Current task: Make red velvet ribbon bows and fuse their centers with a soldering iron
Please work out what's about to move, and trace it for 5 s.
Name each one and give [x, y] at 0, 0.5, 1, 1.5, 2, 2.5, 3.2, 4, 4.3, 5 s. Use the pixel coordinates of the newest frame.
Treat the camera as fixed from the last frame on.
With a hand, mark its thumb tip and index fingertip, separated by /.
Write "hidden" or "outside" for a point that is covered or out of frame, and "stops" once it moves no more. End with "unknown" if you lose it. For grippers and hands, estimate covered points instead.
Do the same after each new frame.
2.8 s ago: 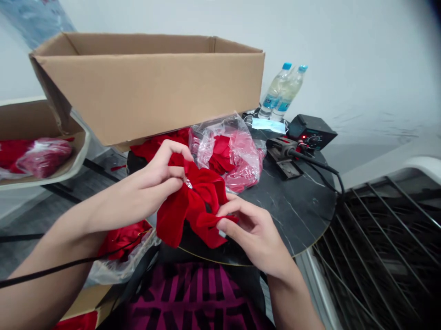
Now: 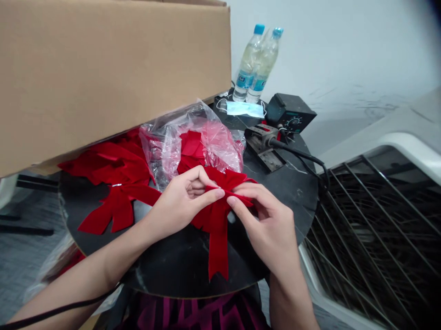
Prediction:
red velvet ribbon bow: [217, 197] [217, 199] [219, 200] [220, 201] [221, 200] [222, 199] [220, 197] [223, 198] stops
short red velvet strip: [236, 199] [223, 193] [225, 193] [225, 192] [226, 192] [226, 193] [225, 191] [226, 192] [226, 193] [227, 196]
left hand: [224, 203]/[211, 191] [223, 207]/[211, 185] [220, 198]/[212, 191] [224, 194]/[210, 190] [224, 194]/[209, 192] [223, 192]/[216, 188] [219, 188]/[214, 183] [220, 193]/[216, 183] [222, 195]/[214, 183] [227, 196]/[218, 190]
right hand: [232, 199]/[231, 199] [228, 198]/[229, 197] [228, 199]/[230, 199] [228, 197]/[231, 200] [229, 197]/[232, 205] [228, 201]/[231, 200] [226, 197]/[232, 205] [230, 198]/[237, 205] [232, 198]/[240, 208] [231, 201]/[242, 205]

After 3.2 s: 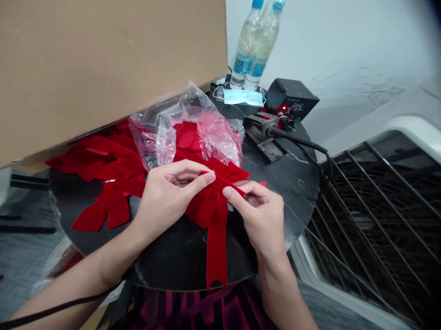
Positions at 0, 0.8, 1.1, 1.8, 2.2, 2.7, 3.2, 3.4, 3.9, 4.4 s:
red velvet ribbon bow: [218, 189] [221, 190] [222, 189] [224, 191] [225, 191] [228, 194] [221, 228] [223, 222] [210, 194] [206, 186]
short red velvet strip: [223, 182] [224, 184] [225, 185] [225, 188] [226, 186] hidden hidden hidden [224, 193] [219, 179]
left hand: [217, 179]/[212, 175] [218, 185]/[213, 175] [220, 187]/[212, 175] [225, 188]/[216, 182] [226, 199]/[216, 180] [219, 187]/[217, 202] [224, 221]/[229, 199] [225, 200]/[230, 183] [215, 199]/[212, 184] [211, 191]/[204, 176]
right hand: [224, 189]/[231, 197] [228, 189]/[236, 197] [231, 189]/[240, 200] [230, 193]/[242, 197] [228, 190]/[237, 193] unknown

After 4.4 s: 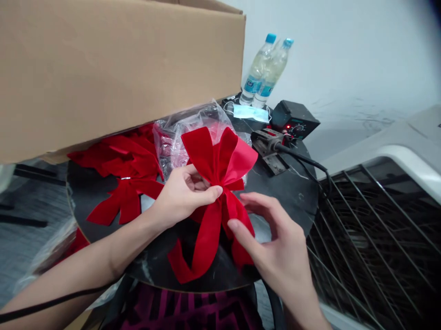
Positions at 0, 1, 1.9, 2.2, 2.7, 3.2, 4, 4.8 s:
red velvet ribbon bow: [222, 190] [225, 196] [225, 204] [224, 197] [226, 200] [224, 200] [225, 212] [221, 214]
short red velvet strip: [234, 185] [236, 195] [237, 213] [236, 203] [238, 208] [234, 206] [227, 207] [221, 207]
left hand: [226, 195]/[220, 181] [224, 203]/[222, 190] [230, 202]/[229, 199] [230, 201]/[224, 188] [231, 200]/[222, 185] [228, 203]/[216, 185] [229, 211]/[214, 187] [226, 219]/[215, 190]
right hand: [228, 219]/[239, 201] [236, 208]/[234, 210] [252, 182]/[253, 176] [247, 192]/[246, 180] [237, 191]/[237, 185] [248, 220]/[236, 209] [249, 223]/[229, 221] [227, 211]/[225, 216]

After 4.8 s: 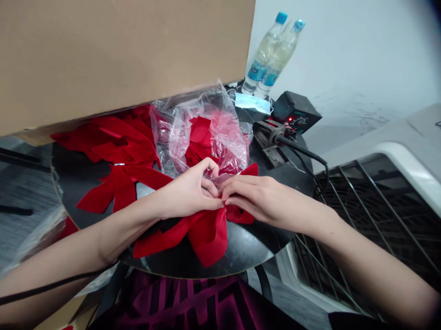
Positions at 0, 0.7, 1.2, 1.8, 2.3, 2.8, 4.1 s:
red velvet ribbon bow: [223, 204] [223, 198] [222, 191] [229, 182] [228, 179] stops
short red velvet strip: [223, 197] [225, 192] [223, 185] [230, 182] [230, 177] stops
left hand: [227, 209]/[216, 179] [231, 209]/[217, 176] [227, 197]/[225, 191] [230, 184]/[227, 179] [230, 182]/[226, 173] [230, 183]/[225, 171] [227, 181]/[225, 175]
right hand: [229, 201]/[226, 206] [229, 194]/[225, 195] [238, 187]/[231, 177] [240, 187]/[237, 185] [238, 181]/[236, 177] [241, 179]/[239, 173] [263, 182]/[271, 177]

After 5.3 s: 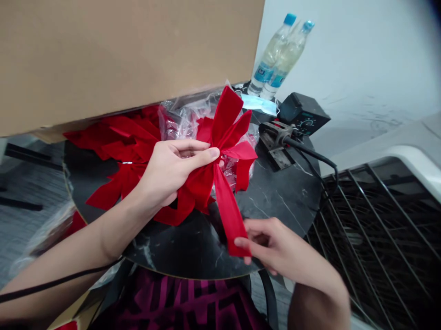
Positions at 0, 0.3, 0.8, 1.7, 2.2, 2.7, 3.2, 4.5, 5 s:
red velvet ribbon bow: [218, 154] [225, 161] [231, 172] [238, 197] [214, 180] [237, 201] [239, 189] [216, 178] [216, 179]
short red velvet strip: [220, 152] [227, 161] [234, 171] [243, 200] [219, 182] [237, 201] [239, 189] [216, 178] [216, 179]
black soldering iron: [294, 144] [294, 144] [294, 144] [294, 144] [294, 144] [294, 144] [294, 144] [293, 199] [279, 204]
left hand: [226, 152]/[215, 148] [238, 158]/[223, 154] [238, 174]/[228, 166] [238, 203]/[240, 192] [222, 184]/[217, 168] [239, 208]/[237, 192] [241, 193]/[243, 185] [218, 182]/[222, 173] [218, 183]/[222, 174]
right hand: [236, 236]/[241, 246] [242, 193]/[240, 185] [257, 185]/[260, 177] [317, 229]/[315, 221] [336, 216]/[338, 210] [243, 199]/[236, 202] [300, 157]/[300, 165] [278, 191]/[280, 187] [252, 196]/[260, 190]

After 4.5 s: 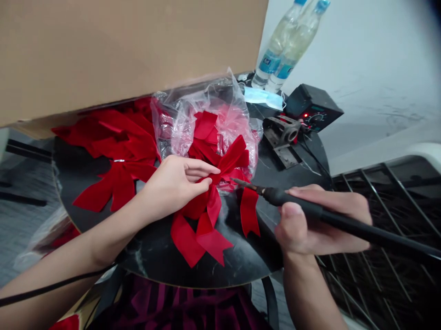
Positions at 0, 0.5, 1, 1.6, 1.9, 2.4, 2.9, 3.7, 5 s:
black soldering iron: [303, 207] [285, 212] [280, 206] [277, 206] [278, 207] [278, 217] [275, 214] [271, 214] [301, 138]
right hand: [284, 197]/[287, 192] [254, 201]/[263, 195] [252, 197]/[259, 192] [247, 197]/[254, 192] [248, 196]/[255, 193] [251, 205]/[256, 201] [248, 202]/[253, 199] [243, 202]/[251, 201] [292, 141]/[301, 135]

